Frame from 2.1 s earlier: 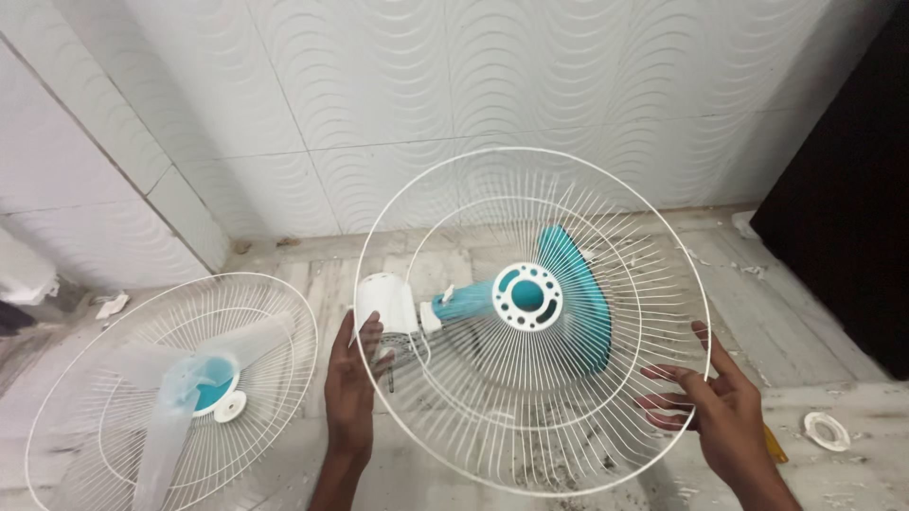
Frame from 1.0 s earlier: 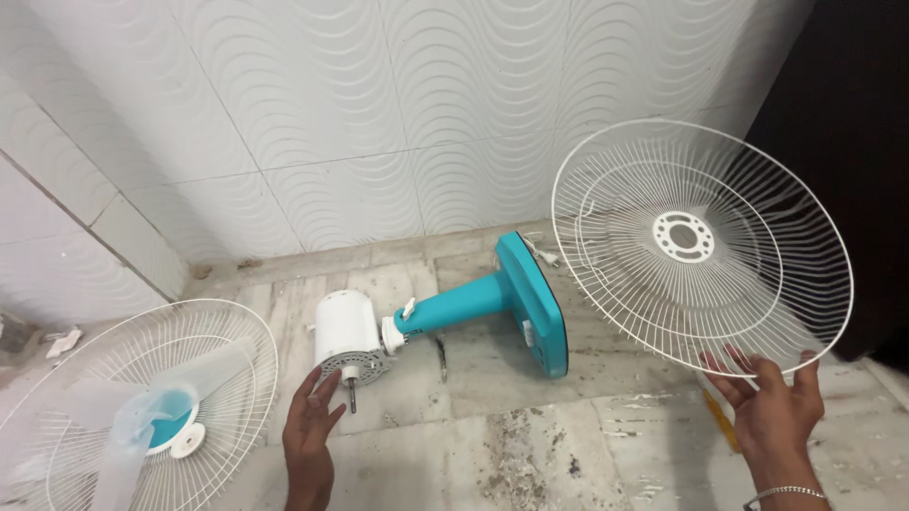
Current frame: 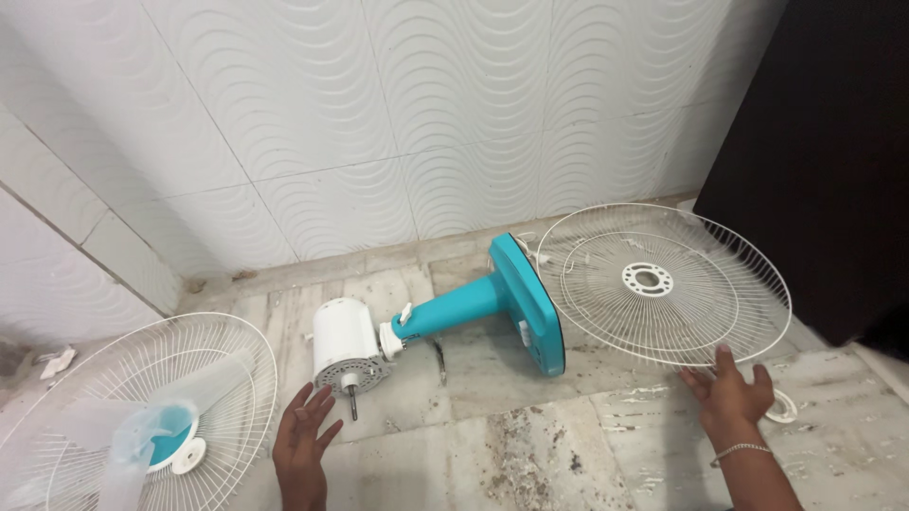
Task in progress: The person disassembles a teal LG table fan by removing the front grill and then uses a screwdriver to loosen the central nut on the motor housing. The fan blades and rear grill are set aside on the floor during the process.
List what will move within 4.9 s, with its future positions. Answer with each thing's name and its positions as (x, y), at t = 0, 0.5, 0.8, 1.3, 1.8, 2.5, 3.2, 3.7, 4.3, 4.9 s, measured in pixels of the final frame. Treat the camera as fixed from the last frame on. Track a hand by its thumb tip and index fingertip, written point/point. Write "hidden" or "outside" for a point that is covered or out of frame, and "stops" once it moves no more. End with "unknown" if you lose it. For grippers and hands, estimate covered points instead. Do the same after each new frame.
white plastic ring nut: (780, 407) (780, 407) (780, 407) (780, 407) (767, 390) (722, 297) (654, 299) (641, 306) stops
yellow-handled screwdriver: (716, 403) (716, 403) (716, 403) (716, 403) (716, 403) (716, 403) (716, 403) (716, 403) (710, 395) (651, 411)
left hand: (300, 407)/(309, 388) (309, 407)/(314, 388) (316, 404)/(317, 384) (322, 399)/(319, 380) (315, 395)/(314, 378) (321, 396)/(317, 380) (329, 402)/(322, 387) (329, 402)/(321, 389) (324, 396)/(319, 380) (323, 395)/(317, 381)
right hand: (720, 353)/(757, 370) (725, 367)/(749, 369) (720, 362)/(728, 371) (776, 376)/(809, 363) (753, 396)/(767, 376) (703, 307)/(731, 276) (643, 312)/(652, 283) (688, 295)/(694, 277) (704, 400)/(720, 393) (653, 421)/(659, 413)

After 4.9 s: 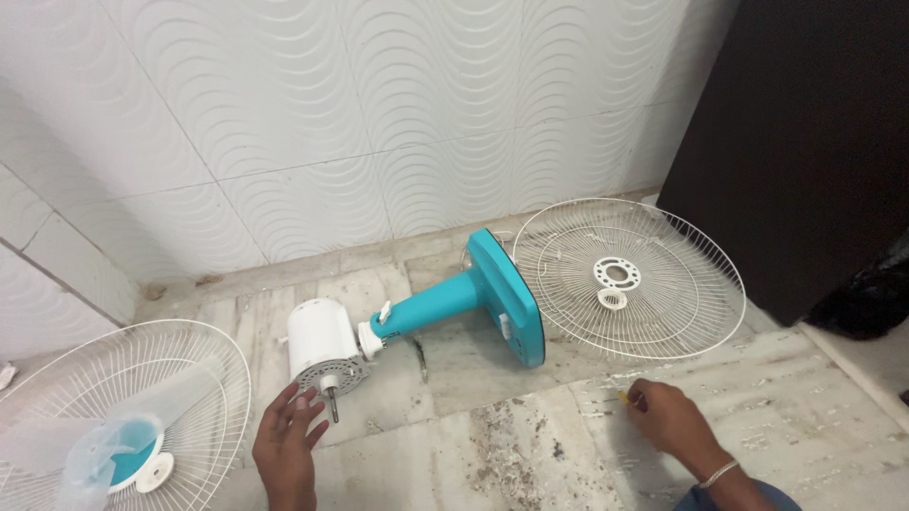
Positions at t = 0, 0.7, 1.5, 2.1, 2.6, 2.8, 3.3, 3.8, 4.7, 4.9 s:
yellow-handled screwdriver: (628, 399) (547, 432) (530, 442) stops
left hand: (303, 401)/(296, 387) (296, 410)/(290, 394) (292, 409)/(292, 396) (291, 411)/(294, 399) (289, 412)/(287, 398) (298, 400)/(283, 379) (380, 381)/(316, 329) (356, 384)/(320, 332) (349, 384)/(327, 322) (353, 393)/(334, 328)
right hand: (630, 409)/(635, 401) (540, 427)/(545, 420) (536, 406)/(541, 403) (576, 368)/(577, 374) (572, 365)/(571, 369) (571, 349)/(572, 349) (496, 336)/(520, 273) (508, 349)/(543, 291) (519, 349)/(550, 297) (529, 341)/(565, 292)

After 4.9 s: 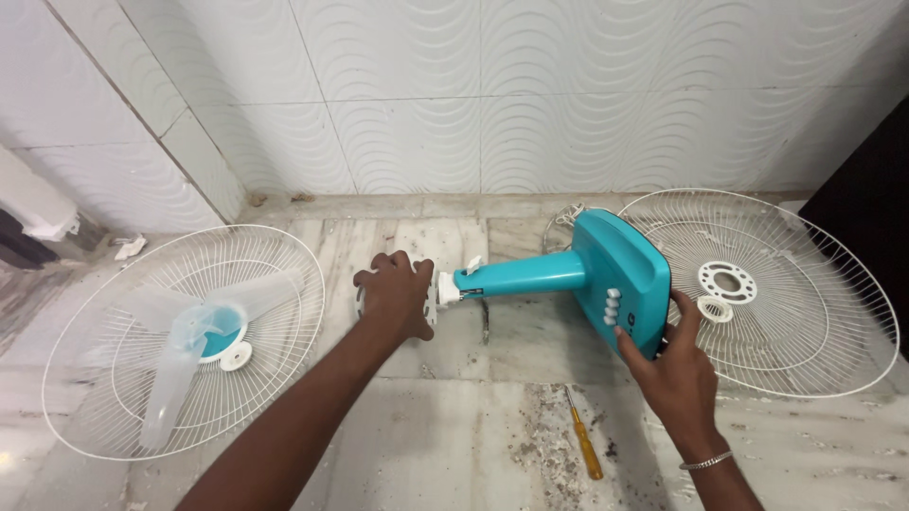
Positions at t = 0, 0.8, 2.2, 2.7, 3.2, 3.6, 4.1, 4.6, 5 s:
yellow-handled screwdriver: (582, 434) (582, 434) (582, 434) (582, 434) (582, 434) (573, 418) (553, 367) (533, 306) (502, 356)
left hand: (422, 337)/(416, 270) (422, 327)/(408, 256) (418, 357)/(384, 290) (423, 364)/(372, 294) (423, 368)/(365, 282) (420, 361)/(352, 277) (423, 366)/(356, 279) (419, 359)/(362, 284) (424, 372)/(359, 278)
right hand: (618, 334)/(675, 292) (625, 335)/(677, 298) (630, 353)/(660, 345) (608, 336)/(638, 302) (529, 380)/(545, 352) (545, 412)/(567, 387) (537, 367)/(536, 355) (527, 308)/(539, 290) (507, 331)/(487, 313)

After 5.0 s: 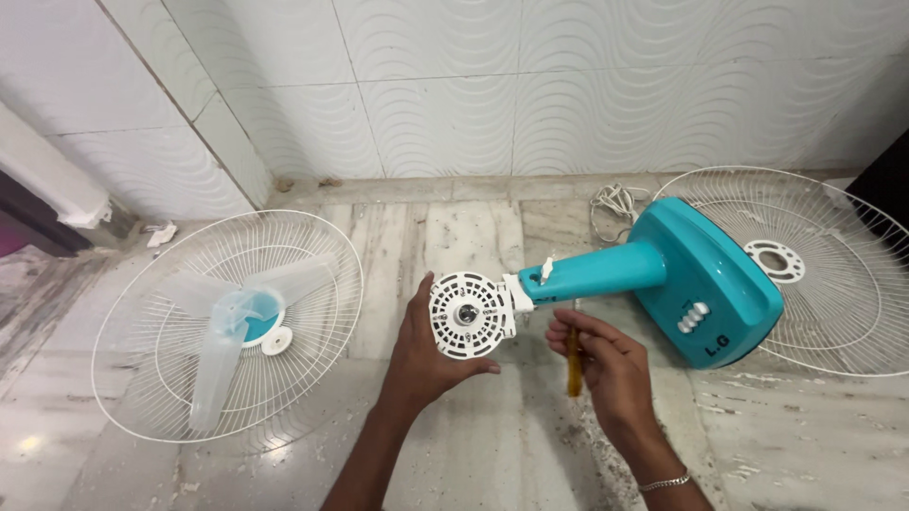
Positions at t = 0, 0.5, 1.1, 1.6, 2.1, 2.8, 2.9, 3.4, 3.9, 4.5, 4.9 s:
yellow-handled screwdriver: (574, 355) (619, 337) (577, 279) (542, 306) (550, 301) (580, 311) (582, 310) (561, 313) (546, 323) stops
left hand: (498, 372)/(425, 274) (488, 359)/(427, 275) (487, 354)/(424, 275) (485, 356)/(422, 273) (485, 369)/(427, 274) (490, 361)/(432, 280) (488, 360)/(436, 281) (491, 370)/(433, 278) (493, 373)/(436, 279) (490, 364)/(434, 281) (490, 364)/(435, 282)
right hand: (585, 331)/(560, 311) (590, 315)/(567, 321) (560, 268)/(574, 269) (544, 305)/(542, 298) (558, 300)/(550, 293) (567, 313)/(567, 299) (564, 313)/(565, 299) (552, 323)/(556, 304) (536, 330)/(539, 314) stops

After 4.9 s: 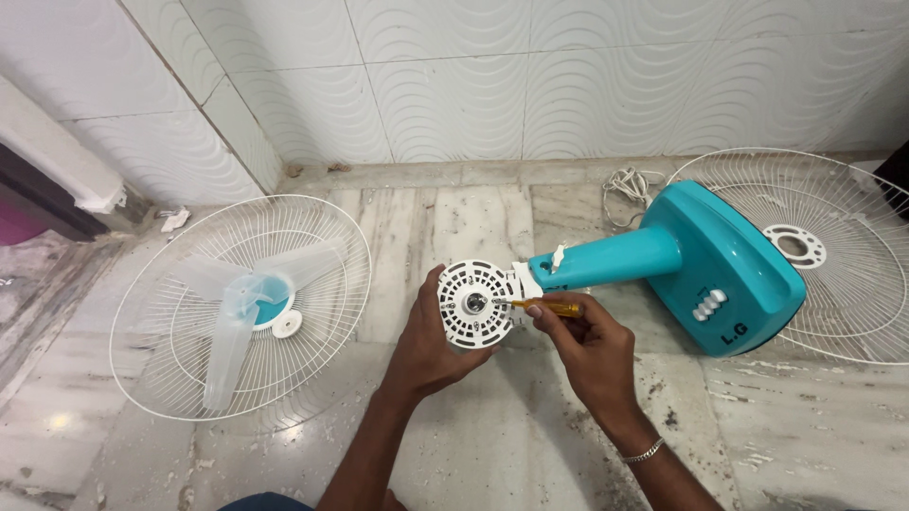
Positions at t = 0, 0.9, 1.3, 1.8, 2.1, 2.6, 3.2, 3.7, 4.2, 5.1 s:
yellow-handled screwdriver: (544, 305) (535, 323) (531, 321) (521, 314) (521, 312) (550, 300) (535, 316) (534, 316) (526, 318) (543, 306)
right hand: (539, 316)/(541, 297) (524, 326)/(535, 312) (522, 331)/(531, 314) (548, 331)/(529, 314) (553, 333)/(526, 317) (547, 305)/(545, 290) (523, 320)/(528, 305) (526, 318)/(531, 306) (514, 326)/(525, 307) (544, 313)/(544, 299)

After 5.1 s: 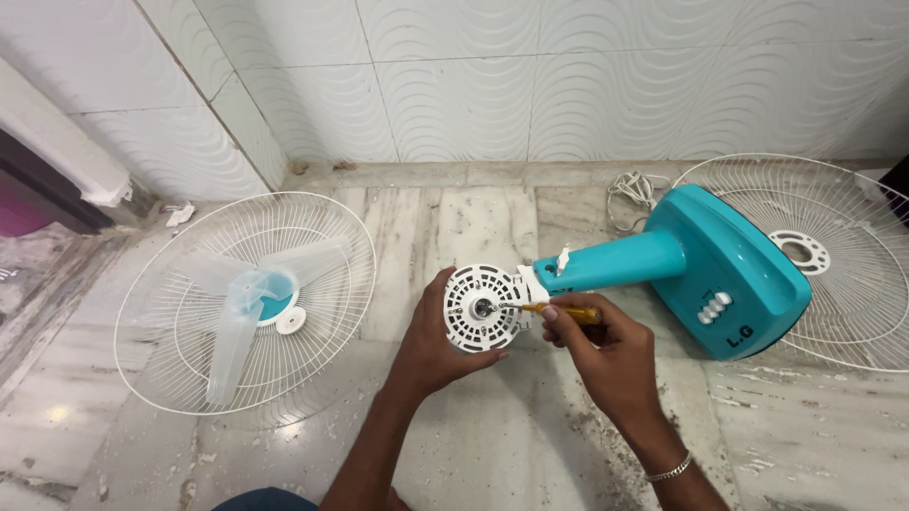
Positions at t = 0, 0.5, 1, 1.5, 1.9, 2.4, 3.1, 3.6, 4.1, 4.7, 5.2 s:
yellow-handled screwdriver: (551, 309) (546, 315) (545, 315) (545, 317) (542, 319) (544, 319) (537, 324) (559, 306) (560, 304) (547, 313) (546, 314)
right hand: (552, 317)/(552, 302) (538, 319)/(541, 305) (537, 323)/(543, 306) (539, 324)/(543, 307) (533, 325)/(541, 308) (534, 327)/(542, 310) (534, 337)/(536, 315) (552, 319)/(554, 292) (563, 301)/(561, 298) (538, 322)/(544, 308) (539, 323)/(545, 308)

